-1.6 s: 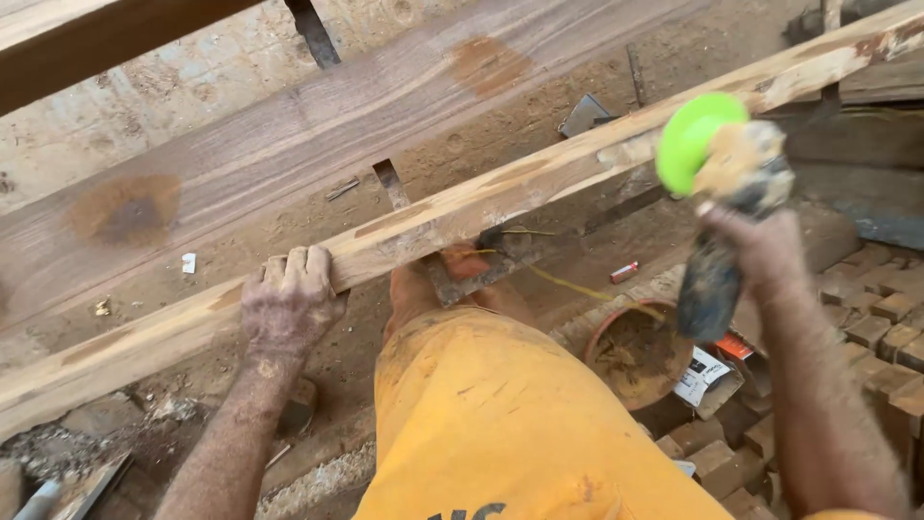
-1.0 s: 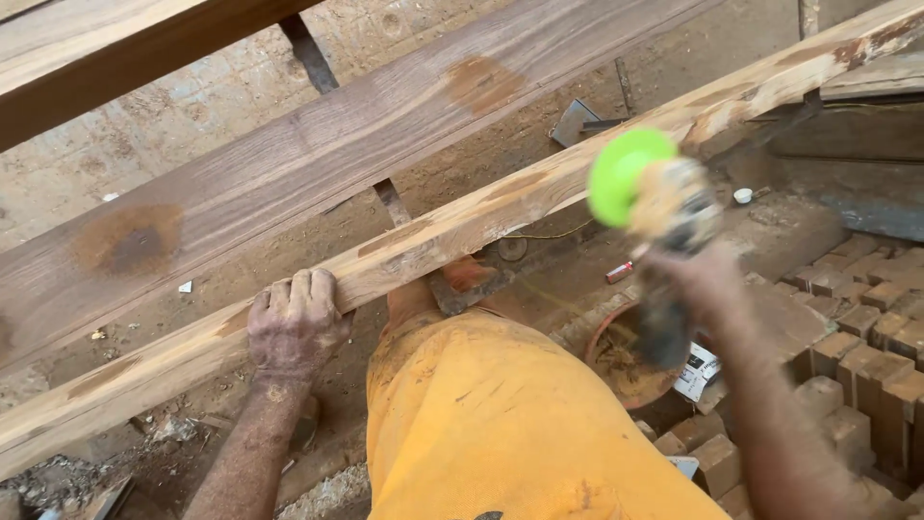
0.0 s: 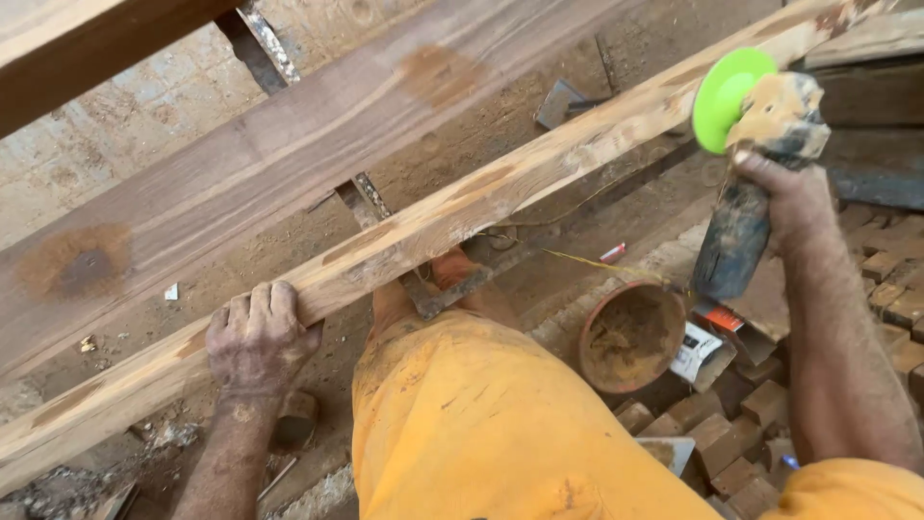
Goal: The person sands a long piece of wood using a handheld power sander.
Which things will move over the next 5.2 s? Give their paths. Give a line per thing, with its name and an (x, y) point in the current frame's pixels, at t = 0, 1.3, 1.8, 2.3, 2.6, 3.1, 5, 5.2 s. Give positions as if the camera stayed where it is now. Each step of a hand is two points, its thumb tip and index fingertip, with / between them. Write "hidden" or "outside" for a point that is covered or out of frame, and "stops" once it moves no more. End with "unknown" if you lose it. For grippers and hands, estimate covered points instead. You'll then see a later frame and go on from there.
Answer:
power sander with green disc: (756, 162) (788, 202) (821, 161) (679, 213) (675, 221) (764, 165) (735, 259) (713, 283)
left hand: (305, 304)/(284, 299) (318, 298)/(295, 288) (314, 315)/(291, 311) (316, 326)/(291, 318) (316, 321)/(301, 313) (332, 316)/(309, 308) unknown
right hand: (734, 171)/(744, 162) (767, 208)/(778, 199) (795, 163)/(799, 150) (652, 264)/(666, 236) (648, 271)/(665, 235) (745, 184)/(760, 162) (760, 252)/(723, 242) (730, 277)/(697, 264)

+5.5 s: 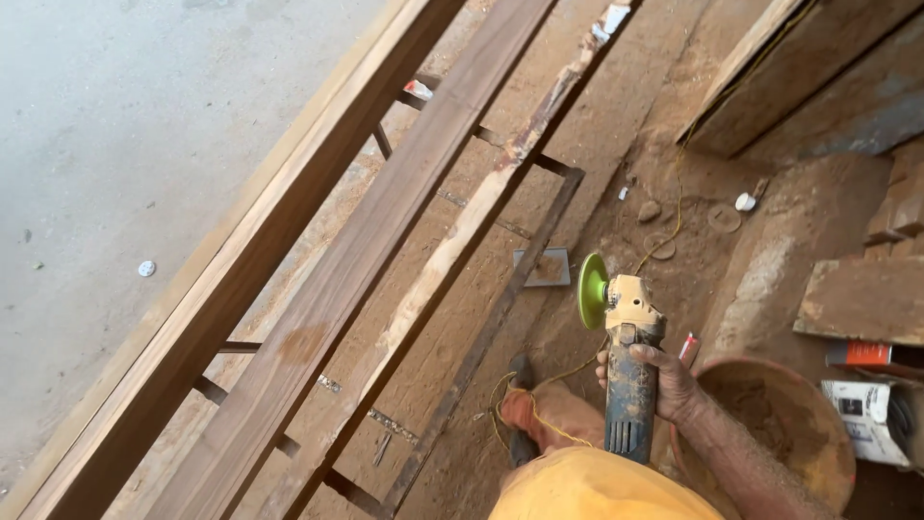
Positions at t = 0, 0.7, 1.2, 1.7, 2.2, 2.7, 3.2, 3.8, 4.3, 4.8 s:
power sander with green disc: (628, 347) (700, 216) (734, 165) (742, 115) (732, 90) (746, 32) outside outside outside outside
right hand: (635, 346)/(608, 345) (708, 219)/(683, 226) (746, 172)/(717, 177) (754, 122)/(723, 132) (748, 95)/(721, 108) (758, 34)/(731, 49) outside/(749, 2) outside outside outside

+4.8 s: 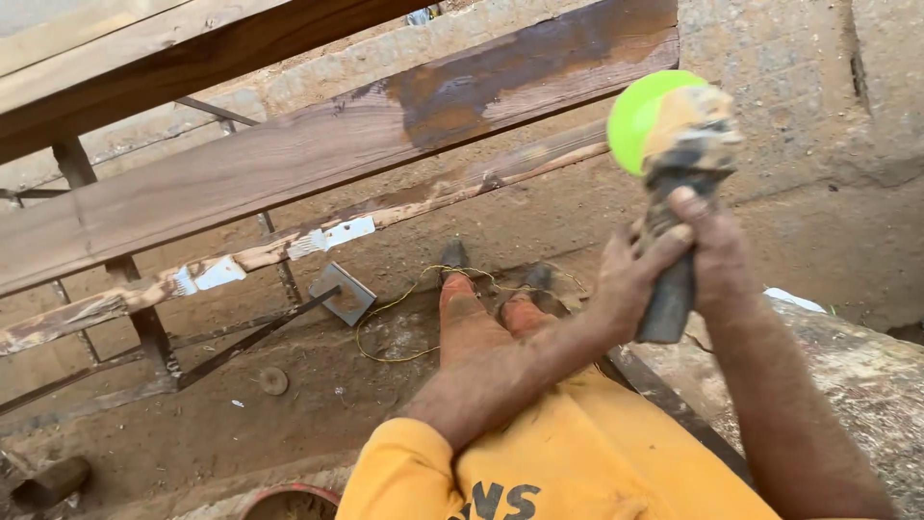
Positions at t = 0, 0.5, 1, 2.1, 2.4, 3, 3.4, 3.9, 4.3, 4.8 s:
power sander with green disc: (676, 181) (691, 199) (676, 214) (606, 235) (663, 212) (725, 186) (643, 206) (540, 257) (411, 305) (436, 297)
left hand: (674, 239)/(659, 226) (688, 257)/(661, 245) (699, 263)/(677, 257) (626, 295)/(615, 274) (677, 278)/(658, 258) (738, 247)/(700, 240) (657, 271)/(635, 254) (560, 327)/(558, 298) (458, 355)/(466, 321) (480, 353)/(482, 323)
right hand: (661, 205)/(643, 195) (685, 219)/(659, 212) (695, 224)/(674, 219) (607, 265)/(600, 244) (659, 245)/(643, 235) (723, 208)/(705, 206) (637, 236)/(626, 218) (534, 302)/(531, 265) (423, 340)/(434, 281) (449, 333)/(451, 293)

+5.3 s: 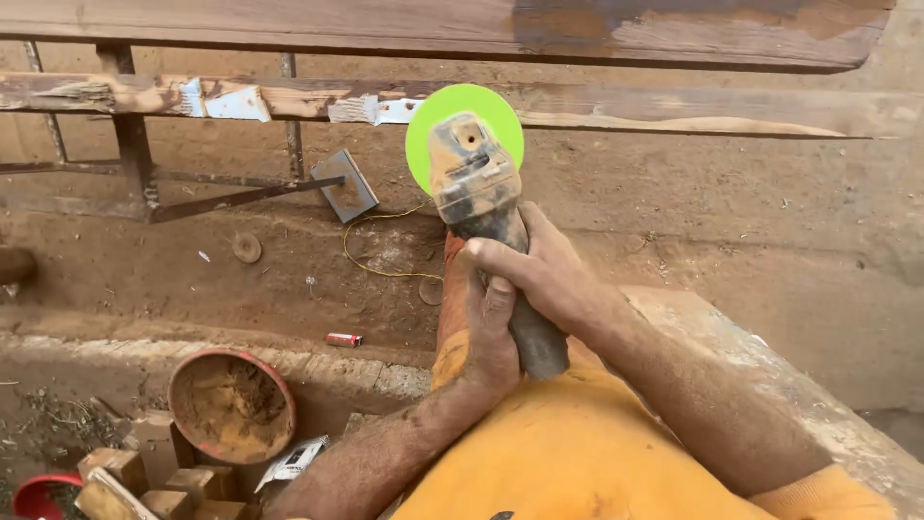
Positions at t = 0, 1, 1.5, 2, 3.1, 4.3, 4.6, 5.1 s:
power sander with green disc: (482, 211) (777, 249) (743, 206) (554, 157) (452, 174) (430, 182) (429, 174) (453, 172)
left hand: (525, 274)/(534, 246) (765, 326)/(737, 299) (737, 288)/(696, 274) (558, 224)/(570, 211) (450, 256)/(467, 238) (435, 266)/(462, 240) (439, 254)/(460, 232) (456, 256)/(477, 234)
right hand: (487, 249)/(514, 217) (760, 284)/(744, 251) (747, 239)/(719, 217) (547, 183)/(542, 160) (452, 211)/(466, 193) (429, 225)/(452, 192) (430, 213)/(453, 194) (448, 211)/(472, 183)

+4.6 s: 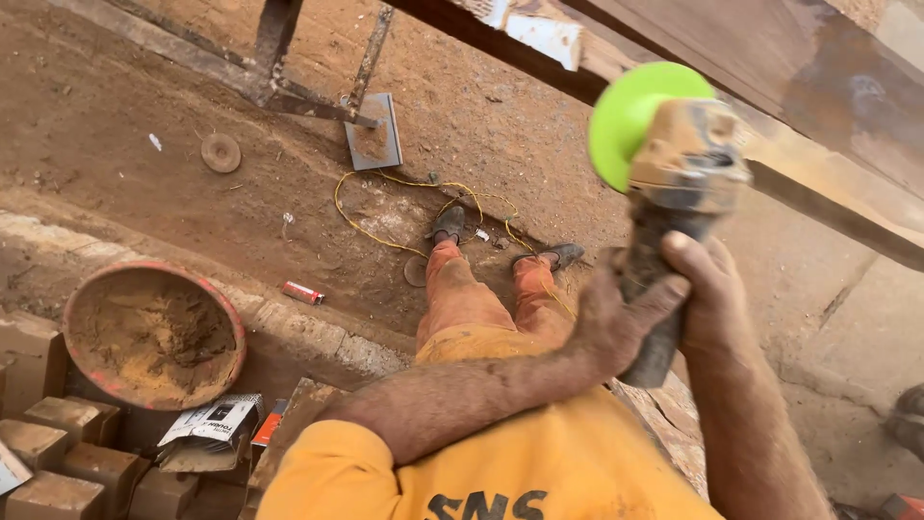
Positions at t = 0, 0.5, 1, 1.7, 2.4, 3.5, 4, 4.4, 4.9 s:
power sander with green disc: (671, 199) (707, 209) (760, 237) (711, 222) (686, 204) (841, 263) (778, 204) outside (889, 286)
left hand: (687, 287)/(655, 263) (713, 296)/(671, 271) (752, 322)/(690, 290) (722, 306)/(678, 281) (689, 294)/(673, 294) (828, 327)/(761, 311) (785, 286)/(751, 268) (917, 373)/(835, 364) (866, 359)/(795, 334)
right hand: (684, 243)/(657, 224) (719, 250)/(688, 221) (757, 271)/(735, 233) (725, 264)/(690, 244) (692, 247)/(664, 215) (852, 278)/(818, 251) (786, 235)/(734, 223) outside/(917, 296) (890, 306)/(851, 274)

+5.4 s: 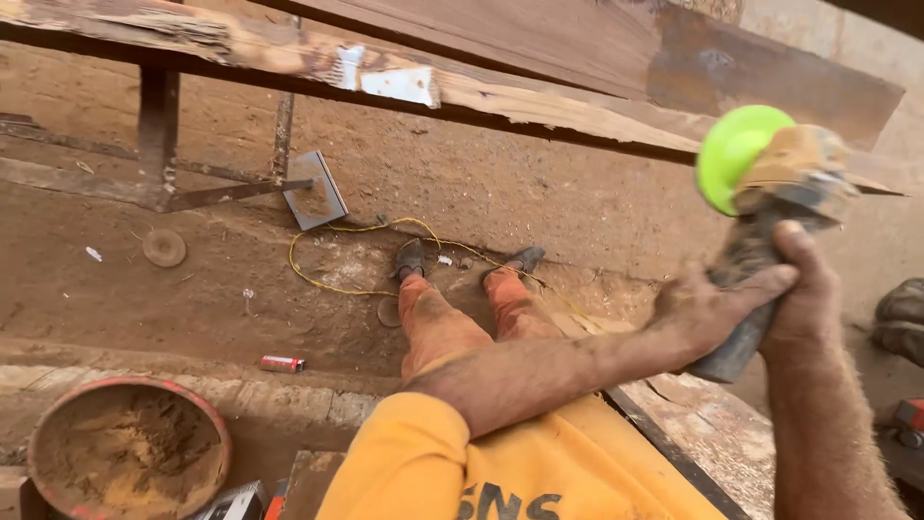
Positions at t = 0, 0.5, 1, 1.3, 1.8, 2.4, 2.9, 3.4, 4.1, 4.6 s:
power sander with green disc: (768, 220) (589, 177) (842, 232) (654, 208) (323, 297) (195, 356) (208, 298) outside outside outside
left hand: (775, 284)/(715, 280) (614, 259)/(602, 236) (859, 290)/(776, 290) (671, 293)/(619, 277) (322, 400)/(341, 321) (246, 375)/(260, 339) (253, 315)/(214, 324) (69, 258)/outside (16, 213)/outside (26, 220)/outside
right hand: (778, 229)/(749, 214) (599, 215)/(582, 197) (867, 249)/(819, 231) (672, 237)/(645, 216) (335, 353)/(368, 295) (304, 428)/(240, 359) (493, 101)/(507, 77) (410, 94)/(431, 82) (397, 85)/(424, 79) unknown

